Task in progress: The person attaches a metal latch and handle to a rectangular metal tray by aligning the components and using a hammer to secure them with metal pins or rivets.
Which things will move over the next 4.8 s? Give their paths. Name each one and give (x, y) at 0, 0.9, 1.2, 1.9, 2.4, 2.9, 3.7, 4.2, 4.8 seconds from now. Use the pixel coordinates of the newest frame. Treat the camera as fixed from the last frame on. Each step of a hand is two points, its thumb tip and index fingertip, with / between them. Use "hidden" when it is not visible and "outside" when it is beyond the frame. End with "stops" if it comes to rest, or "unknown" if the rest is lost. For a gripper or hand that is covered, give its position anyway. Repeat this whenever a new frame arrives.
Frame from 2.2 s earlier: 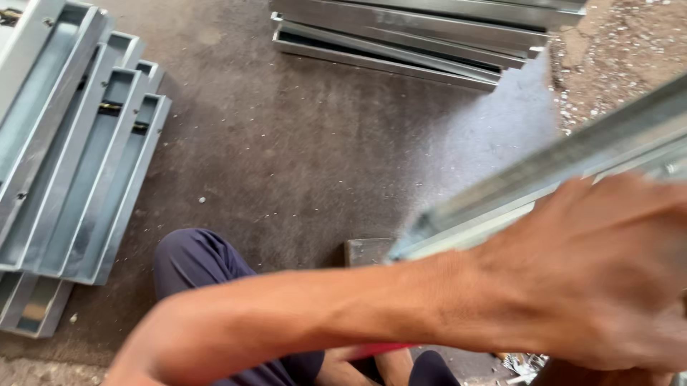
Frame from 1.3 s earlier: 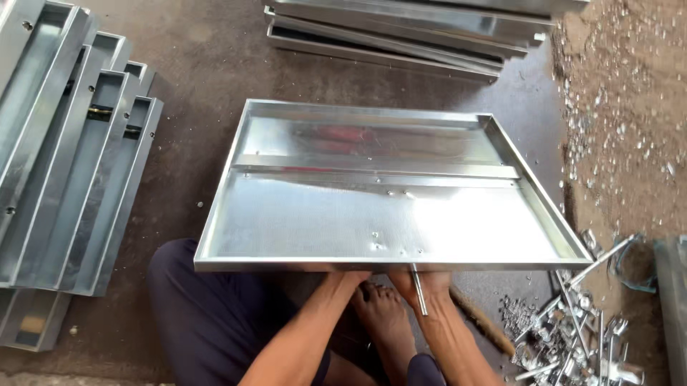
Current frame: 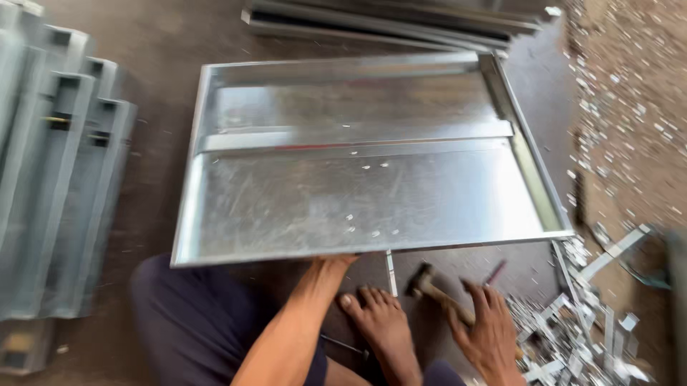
metal tray with center rib and bolt: (360, 155) (347, 152) (351, 153) (356, 151) (359, 150) (360, 152) (389, 155) (393, 147) (404, 142)
wooden-handled hammer: (451, 303) (428, 230) (424, 220) (433, 214) (541, 239) (431, 223) (498, 209) (455, 210) (446, 213)
left hand: (343, 204)/(360, 206) (322, 207)/(339, 203) (329, 205)/(346, 201) (339, 207)/(357, 204) (340, 208)/(357, 205) (344, 203)/(362, 201) (365, 245)/(383, 243) (382, 252)/(418, 197) (370, 257)/(414, 204)
right hand: (445, 305)/(463, 282) (444, 277)/(439, 278) (437, 259)/(441, 285) (442, 253)/(444, 278) (507, 272)/(478, 276) (445, 264)/(445, 286) (469, 256)/(485, 252) (463, 246)/(459, 264) (462, 254)/(458, 263)

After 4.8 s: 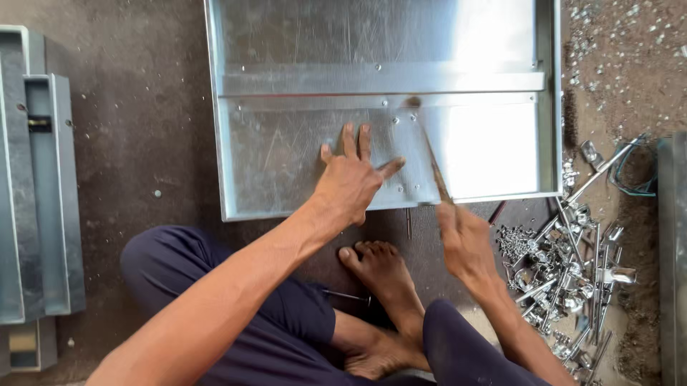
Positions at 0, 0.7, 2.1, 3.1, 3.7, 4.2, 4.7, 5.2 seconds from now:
metal tray with center rib and bolt: (386, 91) (393, 98) outside outside outside outside outside outside
wooden-handled hammer: (435, 169) hidden (437, 225) stops
dark steel anvil block: hidden hidden hidden (390, 63) (390, 63) (390, 63) (390, 63) (385, 119)
left hand: (356, 223)/(400, 163) (357, 214)/(408, 161) outside (626, 249)/(642, 235) (606, 221)/(618, 207) (541, 197)/(552, 182) (449, 133)/(442, 84) (349, 148)/(374, 90)
right hand: (452, 213)/(448, 221) (456, 221)/(451, 234) (339, 265)/(335, 239) outside outside outside outside outside

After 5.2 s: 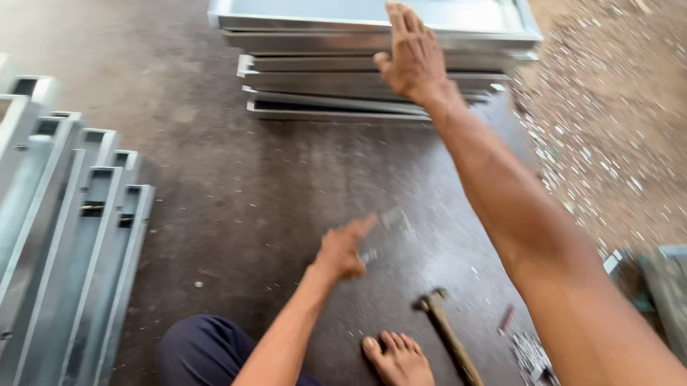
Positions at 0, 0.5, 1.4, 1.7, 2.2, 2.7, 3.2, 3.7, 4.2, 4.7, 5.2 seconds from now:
metal tray with a pale smudge: (370, 16) outside (373, 229) (377, 197) (356, 223) (363, 214) (371, 213) stops
wooden-handled hammer: (451, 341) (451, 341) (451, 341) (451, 341) (451, 341) (451, 341) (451, 341) (451, 341) (499, 357) outside outside
dark steel anvil block: (384, 236) (368, 273) (367, 275) (367, 276) hidden hidden hidden hidden hidden hidden hidden
small steel latch staple: hidden hidden hidden hidden hidden hidden hidden hidden (499, 318) (497, 330) (505, 337)
left hand: (357, 260)/(373, 216) (345, 298)/(351, 247) (345, 280)/(353, 270) (349, 224)/(355, 217) (316, 299)/(312, 297) (325, 291)/(320, 273) (552, 360)/(537, 343) (535, 328)/(528, 319) (496, 322)/(499, 313) (500, 335)/(492, 317) (536, 344)/(535, 334)
right hand: (382, 54)/(395, 4) (388, 124)/(392, 87) (389, 358)/(386, 334) (355, 307)/(358, 253) (475, 289)/(471, 290) (475, 305)/(476, 307) (587, 364)/(579, 348) (614, 308)/(606, 299) outside/(533, 370) outside outside

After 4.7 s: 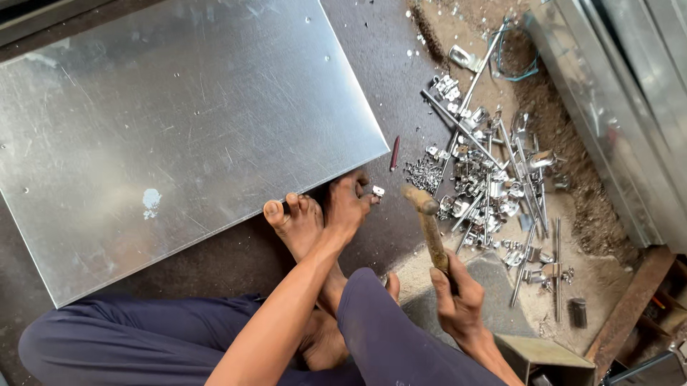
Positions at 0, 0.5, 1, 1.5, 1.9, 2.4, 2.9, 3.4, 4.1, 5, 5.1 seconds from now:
wooden-handled hammer: (435, 244) (412, 264) stops
steel latch bolt with hasp handle: (480, 69) (480, 69) (480, 69) (480, 69) (480, 69) (452, 101) (330, 211) (317, 147) (308, 244) (292, 220) (293, 187)
small steel guide bracket: hidden hidden hidden hidden hidden (197, 186) (197, 186) (198, 178) (295, 256) (277, 235) (273, 211)
small steel guide bracket: hidden hidden hidden hidden hidden (216, 193) (216, 193) (216, 193) (204, 179) (252, 192) (252, 160)
small steel latch staple: (377, 192) (377, 200) (377, 210) (321, 201) (232, 175) (209, 158) (209, 158) (209, 158) (209, 158) (201, 153) (200, 152)
left hand: (374, 199)/(365, 183) (401, 196)/(402, 185) (385, 191)/(393, 188) (324, 185)/(334, 168) (249, 173)/(240, 155) (320, 166)/(314, 149) (277, 200)/(285, 183) (187, 190)/(181, 177) (200, 184)/(202, 165) (195, 176)/(198, 156) (205, 141)/(196, 141)
right hand: (434, 273)/(438, 250) (439, 249)/(448, 233) (414, 159)/(415, 155) (426, 200)/(416, 193) (481, 99)/(487, 90) (451, 112)/(440, 122) (327, 204)/(327, 220) (278, 182)/(279, 179) (290, 219)/(298, 237) (279, 208)/(283, 225) (280, 190)/(278, 209)

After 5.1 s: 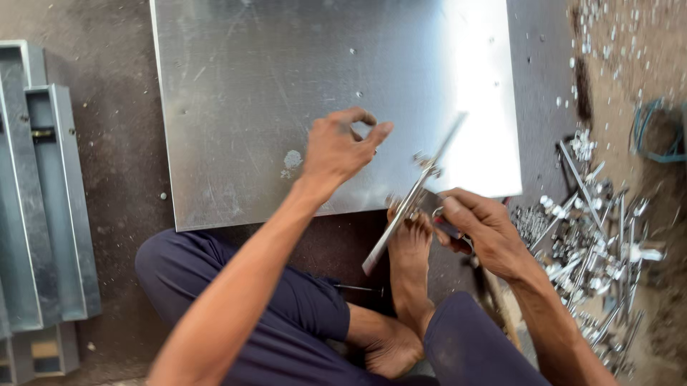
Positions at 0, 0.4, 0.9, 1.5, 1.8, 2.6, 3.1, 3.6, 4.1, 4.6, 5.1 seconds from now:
short red pencil: (508, 197) (508, 197) (508, 197) (508, 197) (508, 197) (532, 198) (441, 193) (365, 199) (359, 200) (342, 199) (348, 123)
steel latch bolt with hasp handle: (416, 191) (401, 143) (338, 188) (342, 185) (344, 185) (350, 179) (345, 184) (340, 183) (338, 184) stops
small steel guide bracket: (403, 210) (384, 144) (354, 194) stops
small steel guide bracket: (427, 164) (427, 128) (348, 160) (344, 159) (346, 158) (346, 122) stops
small steel latch staple: (363, 131) (400, 186) (382, 189) (379, 181) stops
left hand: (389, 128)/(375, 123) (386, 185)/(389, 174) (329, 214)/(329, 197) (339, 206)/(337, 193) (347, 163)/(332, 151) (352, 188)/(338, 105) (348, 198)/(335, 107) (344, 195)/(334, 109) (341, 193)/(334, 112) stops
right hand: (450, 205)/(431, 218) (419, 168)/(403, 160) (371, 185)/(371, 176) (381, 195)/(361, 172) (380, 198)/(362, 172) (516, 195)/(540, 189) (433, 198)/(430, 182) (360, 205)/(357, 193) (353, 206)/(349, 194) (340, 207)/(336, 193) (346, 125)/(348, 118)

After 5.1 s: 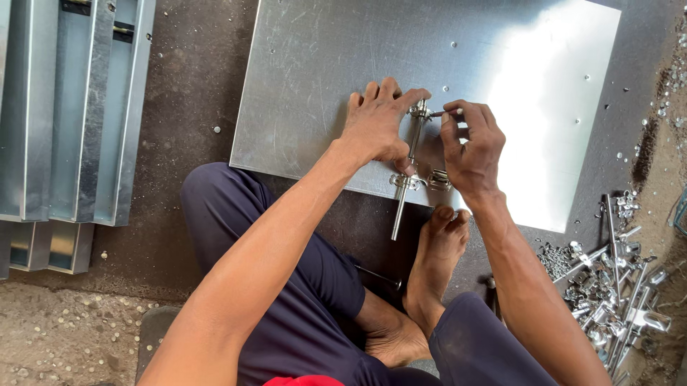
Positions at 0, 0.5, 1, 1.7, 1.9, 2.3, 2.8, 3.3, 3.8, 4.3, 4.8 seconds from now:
short red pencil: (442, 114) (437, 109) (429, 107) (464, 203) (450, 184) (489, 197) (466, 193) (468, 179) (474, 189) (473, 202) (494, 214)
left hand: (407, 177)/(429, 98) (403, 171)/(429, 93) (406, 176)/(425, 96) (413, 174)/(420, 102) (415, 165)/(410, 128) (422, 160)/(420, 148) (438, 191)/(442, 169) (438, 190)/(442, 171) (437, 190)/(441, 170) (438, 191)/(442, 168) (413, 200)/(445, 173)
right hand: (446, 114)/(448, 109) (431, 114)/(432, 107) (424, 114)/(425, 103) (473, 188)/(458, 187) (455, 183)/(452, 188) (493, 197)/(493, 189) (460, 197)/(463, 187) (463, 182)/(466, 174) (468, 191)/(470, 183) (471, 204)/(474, 195) (477, 217)/(489, 198)

